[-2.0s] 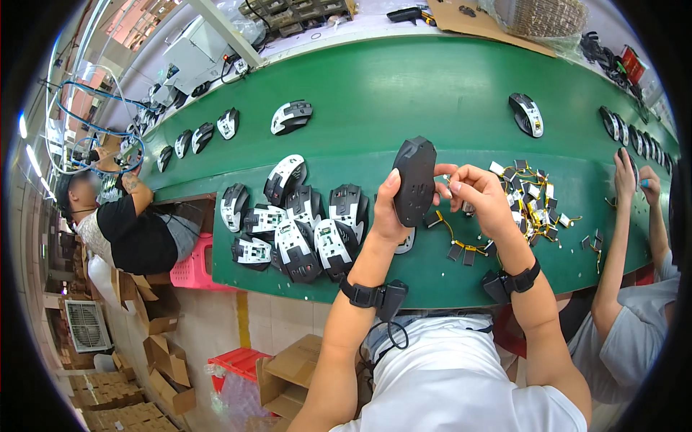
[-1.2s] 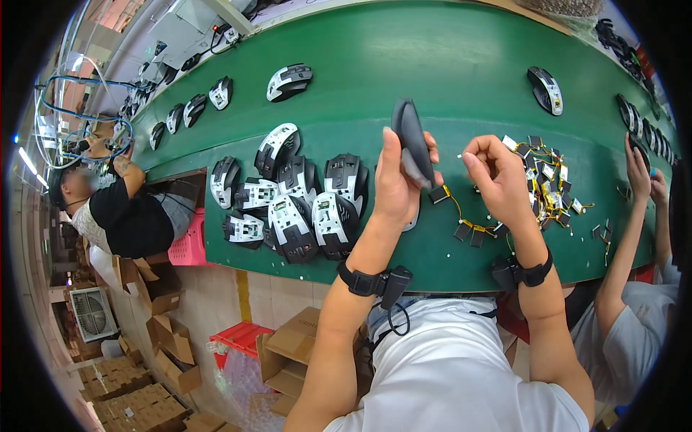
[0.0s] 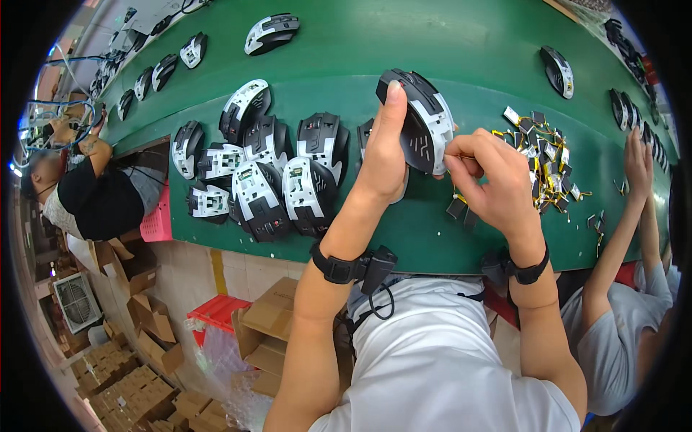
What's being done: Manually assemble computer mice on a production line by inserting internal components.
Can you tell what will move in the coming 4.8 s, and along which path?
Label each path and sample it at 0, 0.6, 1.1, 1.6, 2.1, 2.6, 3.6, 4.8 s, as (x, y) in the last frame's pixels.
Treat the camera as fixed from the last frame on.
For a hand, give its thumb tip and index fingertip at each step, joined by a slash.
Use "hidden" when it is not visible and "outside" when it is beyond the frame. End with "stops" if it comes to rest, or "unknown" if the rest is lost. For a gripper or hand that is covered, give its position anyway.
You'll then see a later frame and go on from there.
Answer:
black and silver computer mouse: (417, 121) (406, 111) (410, 117) (410, 118) (422, 111) (414, 105) (424, 112) (427, 107)
small battery with yellow wires: hidden (457, 172) (443, 187) (445, 190) (493, 124) (449, 144) (412, 155) (445, 144)
left hand: (385, 86)/(434, 91) (350, 83)/(410, 77) (363, 131)/(403, 54) (362, 119)/(402, 58) (359, 90)/(415, 70) (359, 92)/(414, 72) (326, 91)/(383, 66) (379, 94)/(445, 99)
right hand: (451, 159)/(458, 154) (435, 168)/(435, 151) (438, 169)/(417, 159) (439, 174)/(418, 161) (500, 125)/(477, 109) (448, 159)/(452, 124) (416, 177)/(416, 140) (449, 154)/(460, 145)

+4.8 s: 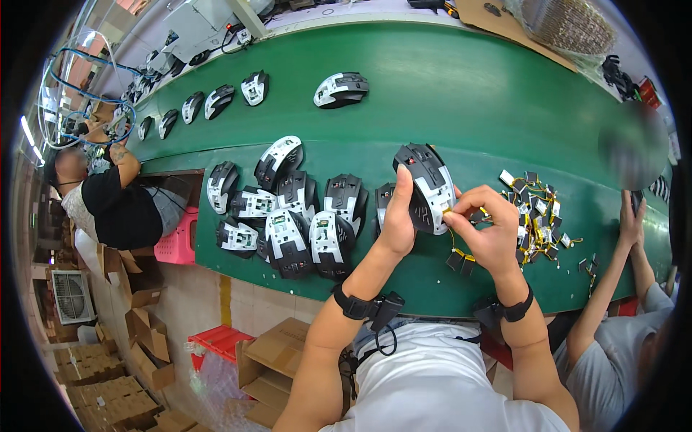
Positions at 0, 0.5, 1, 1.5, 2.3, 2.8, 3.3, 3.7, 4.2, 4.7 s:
black and silver computer mouse: (426, 187) (408, 188) (375, 190) (332, 214) (519, 155) (476, 110) (520, 116) stops
black and silver computer mouse: (341, 90) (341, 90) (341, 90) (341, 90) (341, 90) (341, 90) (352, 108) (370, 103) (507, 267) (476, 258)
small battery with yellow wires: (444, 207) (439, 202) (424, 191) hidden hidden hidden hidden hidden (531, 129) (531, 129)
left hand: (394, 166)/(446, 169) (371, 164)/(419, 144) (348, 168)/(397, 144) (370, 159)/(421, 155) (484, 204)/(523, 194) (479, 252)/(491, 235) (460, 271)/(472, 259) (414, 288)/(435, 266) (375, 200)/(419, 199) (425, 219)/(458, 209)
right hand: (447, 216)/(456, 208) (447, 217)/(457, 209) (441, 227)/(424, 207) (452, 222)/(437, 201) (531, 131)/(525, 111) (476, 111)/(486, 80) (359, 81)/(366, 56) (353, 112)/(364, 92) (420, 255)/(406, 193) (468, 261)/(457, 199)

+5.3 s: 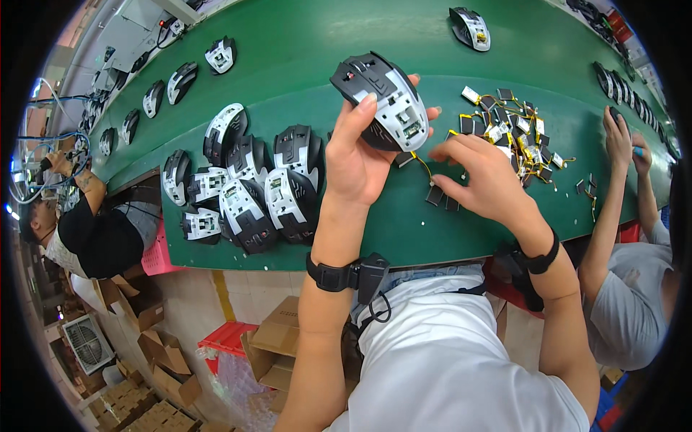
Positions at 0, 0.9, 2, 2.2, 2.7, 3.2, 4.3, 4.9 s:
black and silver computer mouse: (382, 102) (470, 109) (253, 160) (276, 141) (333, 136) (335, 140) (317, 173) (323, 156)
small battery with yellow wires: (403, 159) hidden hidden (454, 168) (453, 161) hidden hidden hidden
left hand: (365, 98)/(395, 73) (358, 120)/(376, 86) (322, 111)/(353, 68) (327, 113)/(358, 69) (341, 117)/(379, 84) (350, 110)/(388, 95) (360, 103)/(386, 99) (343, 118)/(382, 92)
right hand: (441, 179)/(441, 158) (405, 188)/(411, 178) (437, 123)/(424, 103) (437, 121)/(429, 112) (421, 156)/(418, 146) (410, 154)/(408, 146) (416, 150)/(414, 142) (418, 193)/(407, 160)

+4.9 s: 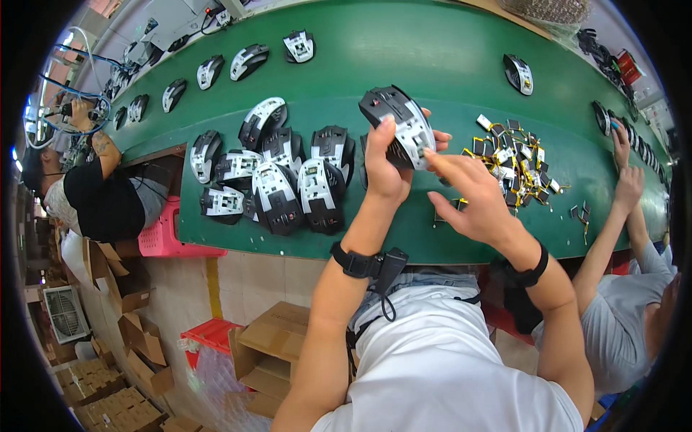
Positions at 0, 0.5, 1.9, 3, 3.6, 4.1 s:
black and silver computer mouse: (399, 127) (415, 139) (403, 130) (411, 132) (416, 136) (391, 131)
small battery with yellow wires: hidden (435, 193) (436, 156) (436, 168) (435, 156) (416, 144)
left hand: (385, 120)/(417, 107) (422, 161)/(410, 86) (403, 131)/(402, 97) (404, 126)/(427, 112) (398, 119)/(431, 113) (374, 123)/(402, 107)
right hand: (436, 195)/(431, 164) (444, 178)/(430, 153) (438, 158)/(446, 149) (445, 167)/(452, 159) (440, 161)/(455, 141) (423, 164)/(428, 154)

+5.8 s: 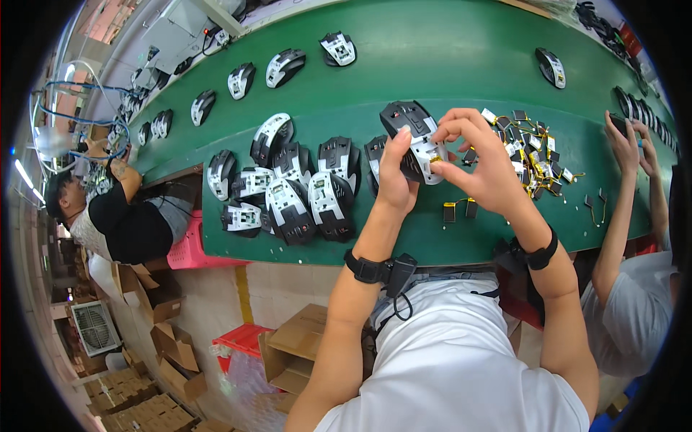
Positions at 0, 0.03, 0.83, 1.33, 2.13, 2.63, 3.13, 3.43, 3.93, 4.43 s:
black and silver computer mouse: (415, 141) (414, 140) (482, 62) stops
black and silver computer mouse: (338, 49) (338, 49) (338, 49) (359, 67) (399, 176) (429, 170) (425, 170) (416, 160) (402, 157) (392, 153)
small battery with yellow wires: (436, 162) (438, 159) (470, 106) (490, 70) stops
small battery with yellow wires: hidden hidden hidden hidden hidden (487, 196) (466, 171) (460, 150) hidden hidden
left hand: (404, 130)/(425, 121) (403, 128)/(422, 120) (407, 172)/(392, 136) (380, 165)/(364, 135) (384, 160)/(412, 139) (429, 181)/(453, 130) (426, 189)/(440, 132) (393, 152)/(430, 120) (368, 136)/(402, 105) (358, 134)/(391, 108)
right hand: (440, 171)/(443, 136) (441, 172)/(444, 135) (388, 53)/(389, 25) (360, 66)/(345, 51) (474, 163)/(478, 154) (467, 125)/(463, 132) (455, 142)/(455, 146) (460, 141)/(463, 137) (443, 187)/(444, 183) (434, 193)/(431, 180)

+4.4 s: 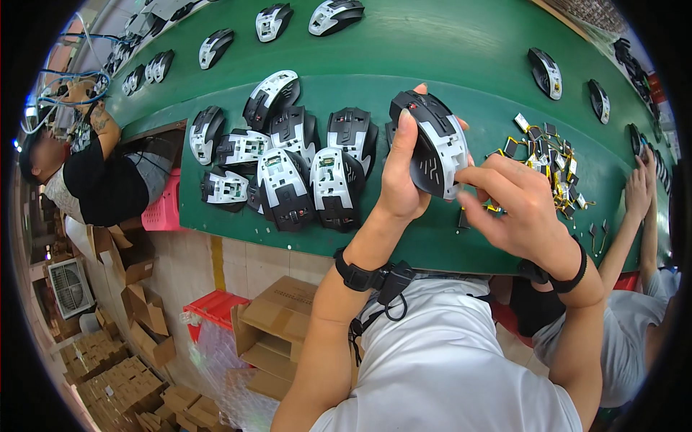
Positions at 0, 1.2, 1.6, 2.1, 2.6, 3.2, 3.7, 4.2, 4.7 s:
black and silver computer mouse: (430, 144) (422, 151) (411, 143) (409, 139) (411, 136) (399, 136) (398, 132) (420, 138) (422, 139)
small battery with yellow wires: hidden (459, 217) (465, 213) (474, 206) (448, 181) (441, 176) (438, 171) (451, 169) (449, 167)
left hand: (391, 111)/(431, 88) (386, 167)/(416, 75) (355, 132)/(410, 73) (355, 111)/(414, 79) (355, 116)/(407, 77) (344, 121)/(391, 71) (345, 123)/(385, 71) (366, 114)/(419, 79) (378, 107)/(421, 83)
right hand: (466, 199)/(470, 185) (453, 197)/(432, 185) (456, 222)/(435, 205) (475, 208)/(460, 169) (448, 182)/(458, 154) (446, 172)/(451, 166) (445, 160)/(449, 159) (448, 178)/(464, 166) (467, 183)/(471, 170)

